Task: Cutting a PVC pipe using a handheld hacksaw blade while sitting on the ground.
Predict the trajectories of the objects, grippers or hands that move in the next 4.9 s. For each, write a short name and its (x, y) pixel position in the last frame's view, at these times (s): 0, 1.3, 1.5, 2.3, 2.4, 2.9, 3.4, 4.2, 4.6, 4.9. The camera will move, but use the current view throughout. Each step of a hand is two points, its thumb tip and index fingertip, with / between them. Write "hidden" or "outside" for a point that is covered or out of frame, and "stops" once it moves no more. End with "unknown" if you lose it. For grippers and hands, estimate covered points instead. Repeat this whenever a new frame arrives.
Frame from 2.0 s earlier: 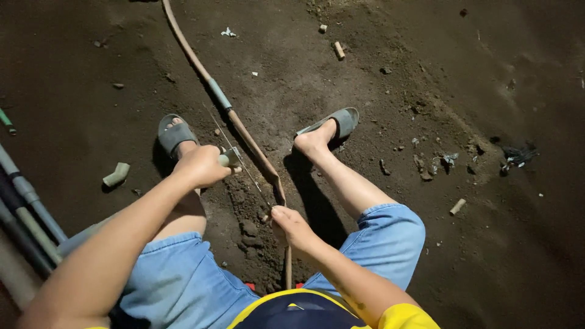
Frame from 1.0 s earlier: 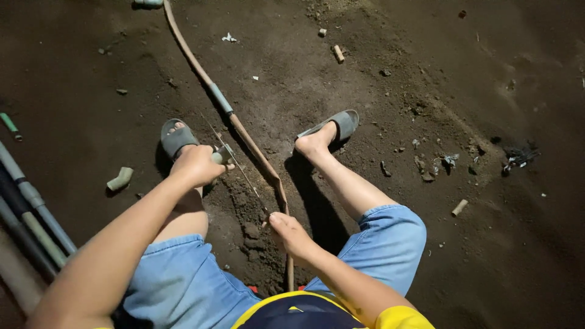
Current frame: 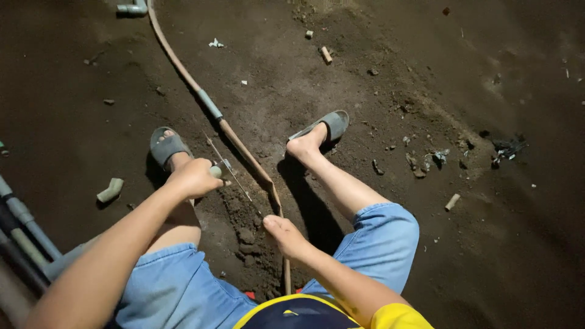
grey PVC pipe: (216, 171) (216, 168) (219, 166) (215, 163) (209, 161) (217, 166) (222, 169) (227, 170) (225, 169) (229, 173)
left hand: (218, 186)/(208, 180) (221, 180)/(208, 174) (223, 180)/(208, 173) (220, 177)/(206, 172) (215, 175)/(200, 169) (217, 177)/(209, 177) (224, 181)/(211, 178) (231, 183)/(220, 180) stops
right hand: (266, 223)/(266, 236) (261, 222)/(254, 222) (261, 221)/(252, 223) (265, 223)/(259, 227) (267, 226)/(260, 230) (269, 227)/(263, 234) (270, 228)/(264, 233) (274, 229)/(266, 234) (271, 225)/(263, 234) (268, 223)/(259, 232)

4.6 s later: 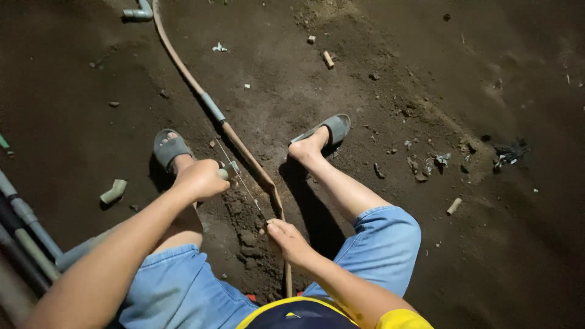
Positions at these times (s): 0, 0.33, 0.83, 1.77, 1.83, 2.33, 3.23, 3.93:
left hand: (227, 187)/(215, 183) (226, 189)/(215, 183) (221, 193)/(212, 191) (220, 183)/(203, 179) (227, 188)/(210, 184) stops
right hand: (270, 228)/(262, 237) (267, 226)/(258, 235) (267, 233)/(261, 239) (270, 237)/(264, 247) (268, 231)/(263, 244) (268, 232)/(261, 240) (270, 234)/(262, 240) (262, 242)/(258, 245)

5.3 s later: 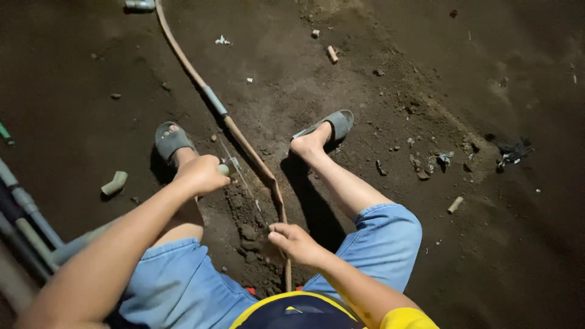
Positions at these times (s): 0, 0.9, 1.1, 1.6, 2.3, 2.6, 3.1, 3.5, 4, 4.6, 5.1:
hacksaw blade: (243, 181) (246, 181) (248, 192) (243, 176) (243, 187) (248, 199) (241, 187) (241, 184) (244, 179) (243, 190) (240, 185)
left hand: (228, 182)/(214, 179) (224, 186)/(218, 188) (222, 186)/(215, 188) (225, 187)/(218, 185) (218, 181)/(209, 180) (215, 181)/(209, 183) (223, 187)/(212, 183) (223, 187)/(213, 181) (220, 182)/(213, 182) (215, 180)/(207, 181) (215, 180)/(209, 180)
right hand: (269, 237)/(270, 246) (268, 238)/(268, 248) (275, 246)/(274, 252) (267, 238)/(267, 246) (267, 246)/(273, 253) (273, 248)/(274, 256) (269, 243)/(264, 247) (269, 239)/(265, 243) (271, 236)/(269, 243) (276, 245)/(275, 254) (277, 240)/(275, 248)

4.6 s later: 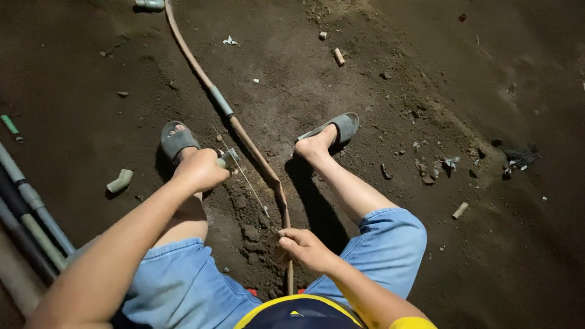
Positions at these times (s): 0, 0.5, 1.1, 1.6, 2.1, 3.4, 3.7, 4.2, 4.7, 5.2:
grey PVC pipe: (222, 162) (220, 159) (231, 163) (221, 156) (221, 152) (195, 161) (195, 164) (231, 153) (233, 165) (239, 166)
hacksaw blade: (249, 184) (246, 178) (249, 173) (246, 173) (244, 170) (239, 191) (230, 186) (257, 166) (241, 156) (269, 178)
left hand: (222, 173)/(214, 174) (221, 173)/(215, 173) (230, 174)/(219, 176) (223, 167)/(211, 167) (227, 167)/(212, 162) (197, 178)/(186, 171) (200, 182)/(189, 176) (233, 168)/(232, 171) (239, 177)/(234, 175) (243, 185)/(230, 177)
right hand: (281, 240)/(279, 249) (281, 235)/(279, 243) (277, 220)/(267, 227) (273, 219)/(264, 215) (279, 226)/(270, 223) (271, 241)/(266, 220) (285, 238)/(265, 206) (304, 232)/(282, 198) (284, 221)/(266, 189) (292, 245)/(282, 206)

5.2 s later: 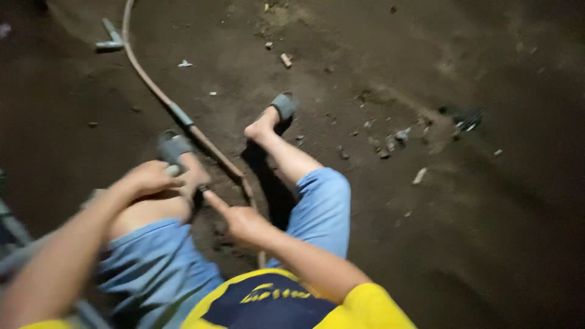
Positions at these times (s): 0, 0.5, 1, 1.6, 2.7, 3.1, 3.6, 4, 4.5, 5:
grey PVC pipe: (172, 171) (182, 174) (167, 172) (138, 158) (142, 148) (142, 147) (138, 143) (144, 154) (154, 167) (157, 166)
hacksaw blade: (187, 169) (189, 164) (172, 156) (158, 159) (169, 127) (162, 137) (173, 154) (177, 167) (167, 162) (166, 157)
left hand: (177, 188)/(166, 183) (191, 185)/(182, 188) (175, 173)/(172, 184) (143, 168)/(133, 166) (151, 155)/(142, 154) (157, 154)/(157, 152) (136, 160)/(134, 158) (148, 168)/(137, 174) (157, 178)/(145, 184) (159, 176)/(147, 181)
right hand: (221, 231)/(206, 195) (237, 229)/(218, 190) (220, 219)/(201, 183) (199, 203)/(185, 179) (209, 206)/(207, 180) (207, 203)/(200, 186) (214, 205)/(205, 191) (214, 213)/(207, 202) (207, 209)/(197, 204) (209, 209)/(198, 204)

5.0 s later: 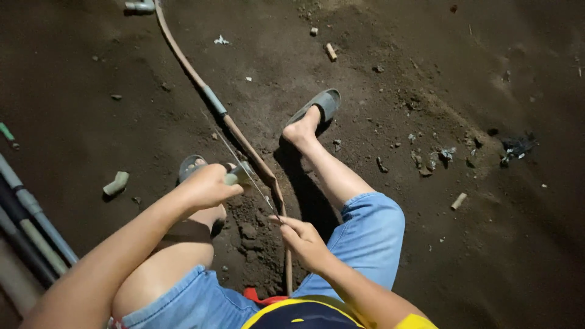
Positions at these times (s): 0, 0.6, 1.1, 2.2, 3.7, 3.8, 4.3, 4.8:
grey PVC pipe: (233, 176) (233, 178) (239, 181) (238, 183) (239, 193) (238, 193) (227, 176) (224, 173)
hacksaw blade: (242, 167) (243, 169) (249, 174) (258, 190) (241, 171) (238, 168) stops
left hand: (235, 188)/(222, 191) (237, 193)/(220, 195) (238, 196)/(228, 195) (240, 198)/(227, 198) (244, 208)/(225, 206) (245, 206)/(225, 205) (232, 195)/(216, 198) (230, 189)/(214, 190)
right hand: (284, 230)/(271, 221) (281, 231)/(267, 225) (280, 238)/(270, 238) (284, 250)/(282, 259) (271, 230)/(262, 225) (272, 229)/(260, 225) (273, 235)/(266, 210) (280, 234)/(270, 211)

